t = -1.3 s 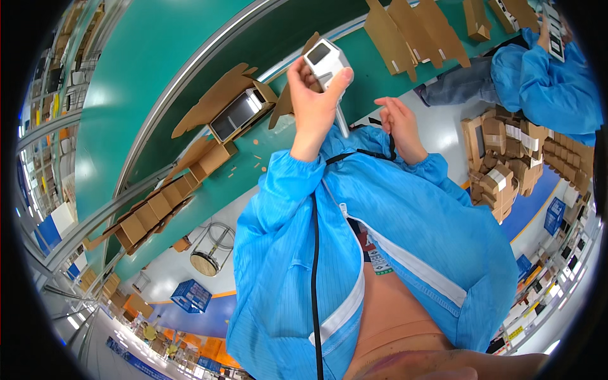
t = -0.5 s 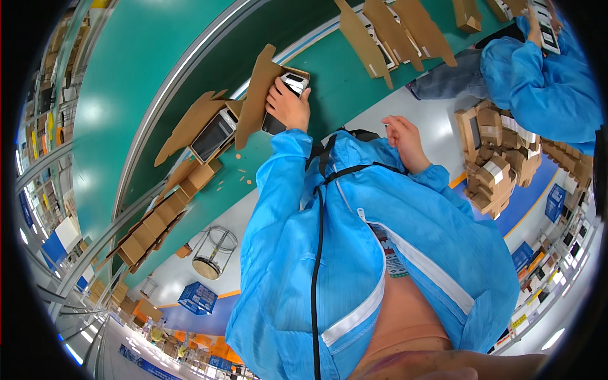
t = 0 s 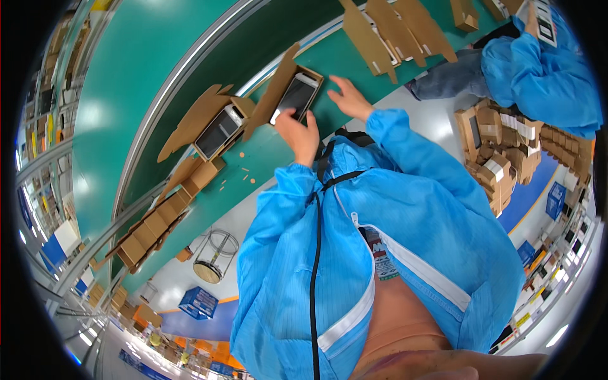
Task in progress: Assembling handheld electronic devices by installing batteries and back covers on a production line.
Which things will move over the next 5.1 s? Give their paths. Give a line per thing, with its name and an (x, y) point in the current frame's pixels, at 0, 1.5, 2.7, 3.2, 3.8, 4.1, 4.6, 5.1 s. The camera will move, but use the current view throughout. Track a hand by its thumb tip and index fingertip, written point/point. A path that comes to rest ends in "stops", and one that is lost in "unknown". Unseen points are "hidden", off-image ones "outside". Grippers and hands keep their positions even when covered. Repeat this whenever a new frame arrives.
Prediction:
white handheld terminal: (295, 98) (220, 177) stops
open cardboard box: (292, 99) (219, 180) stops
open cardboard box: (371, 42) (352, 51) (306, 86) (309, 89) (318, 83) (316, 84) (311, 85) (293, 99)
white handheld terminal: (381, 40) (353, 45) (311, 72) (329, 86) (282, 163) (265, 179) (255, 172) (225, 145)
flat black battery: hidden hidden hidden hidden (310, 66) (305, 69) (298, 74) (281, 113)
left hand: (304, 114)/(282, 105) (327, 131)/(316, 119) (318, 130)/(311, 112) (316, 120)/(289, 101) (265, 165)/(285, 147) (254, 182)/(268, 162) (239, 174)/(258, 150) (204, 155)/(214, 114)
right hand: (319, 92)/(323, 78) (346, 74)/(352, 71) (304, 81)/(323, 63) (326, 83)/(325, 63) (308, 74)/(319, 60) (300, 76)/(310, 66) (303, 79)/(310, 71) (304, 122)/(296, 121)

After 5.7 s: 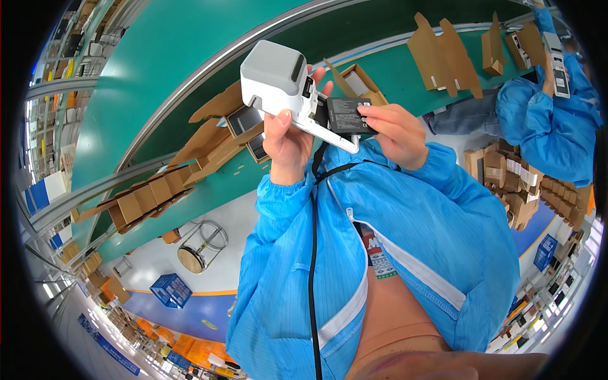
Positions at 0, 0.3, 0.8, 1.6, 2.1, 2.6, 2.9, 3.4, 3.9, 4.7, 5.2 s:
white handheld terminal: (295, 99) (301, 103) (320, 111) (298, 126) (289, 122) (302, 103) (303, 96) (305, 96) (303, 96) (328, 107) (327, 104)
flat black battery: (350, 116) (355, 121) (348, 140) (321, 145) (308, 128) (329, 116) (337, 112) (337, 115) (339, 125) hidden hidden
gray back cover with QR label: (357, 84) (357, 84) (357, 84) (357, 84) (365, 79) (379, 81) (380, 89) (427, 60) (351, 99) (354, 129) (358, 124)
left hand: (286, 110)/(289, 63) (294, 117)/(297, 65) (290, 104)/(323, 72) (264, 124)/(292, 95) (254, 125)/(280, 98) (268, 102)/(293, 73) (276, 97)/(293, 67) (280, 96)/(296, 67) (280, 96)/(294, 65) (300, 95)/(327, 72) (304, 92)/(331, 73)
right hand: (373, 126)/(372, 119) (379, 132)/(374, 127) (363, 168)/(355, 148) (357, 95)/(362, 87) (370, 86)/(377, 75) (367, 102)/(356, 107) (362, 111)/(356, 118) (384, 86)/(388, 73) (372, 123)/(364, 113) (372, 169)/(357, 134) (370, 165)/(361, 134)

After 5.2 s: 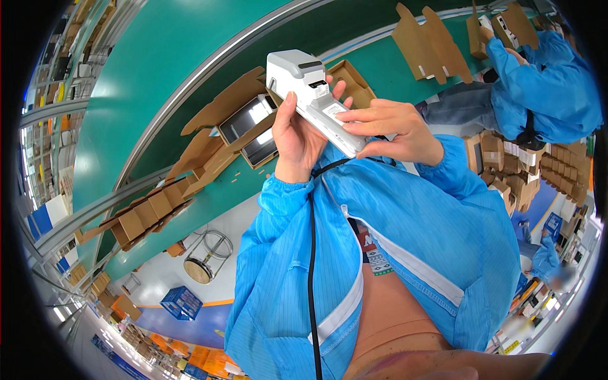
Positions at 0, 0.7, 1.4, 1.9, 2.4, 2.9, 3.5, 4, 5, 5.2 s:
white handheld terminal: (313, 103) (310, 103) (306, 102) (305, 102) (300, 96) (303, 102) (311, 101) (314, 100) (310, 95) (311, 96)
gray back cover with QR label: (337, 120) (334, 122) (341, 124) (339, 126) (334, 113) (324, 117) (332, 118) (344, 124) (343, 119) (344, 119)
left hand: (289, 94)/(315, 72) (276, 99)/(304, 69) (286, 114)/(299, 64) (285, 120)/(299, 63) (273, 101)/(285, 64) (258, 98)/(292, 65) (273, 94)/(309, 65) (303, 114)/(309, 64) (292, 103)/(297, 64) (294, 103)/(301, 65)
right hand: (362, 160)/(350, 129) (359, 150)/(349, 120) (370, 122)/(353, 106) (366, 133)/(351, 109) (361, 149)/(363, 103) (368, 131)/(359, 114) (360, 133)/(350, 112) (359, 118)/(346, 129) (354, 153)/(352, 113) (353, 154)/(353, 114)

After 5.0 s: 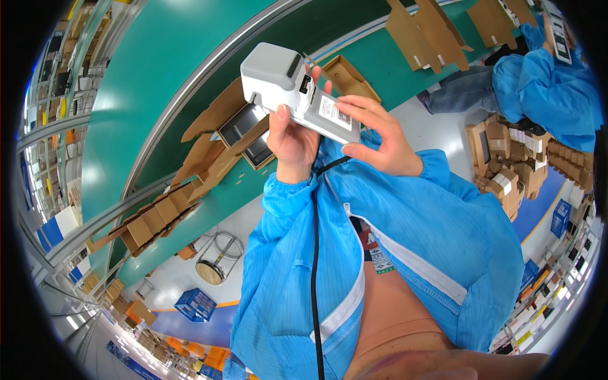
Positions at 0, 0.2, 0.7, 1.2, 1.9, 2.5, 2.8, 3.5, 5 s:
white handheld terminal: (298, 95) (299, 95) (304, 98) (310, 99) (308, 97) (309, 100) (335, 84) (311, 94) (345, 84)
left hand: (279, 105)/(284, 65) (280, 104)/(288, 65) (280, 100)/(299, 65) (279, 95)/(307, 65) (286, 104)/(306, 63) (299, 101)/(302, 71) (344, 96)/(305, 71) (303, 98)/(295, 72) (359, 89)/(333, 77)
right hand: (347, 149)/(342, 109) (346, 150)/(343, 110) (356, 149)/(343, 117) (369, 127)/(346, 107) (368, 120)/(352, 112) (361, 116)/(346, 116) (355, 119)/(337, 127) (362, 105)/(343, 118) (401, 96)/(385, 106)

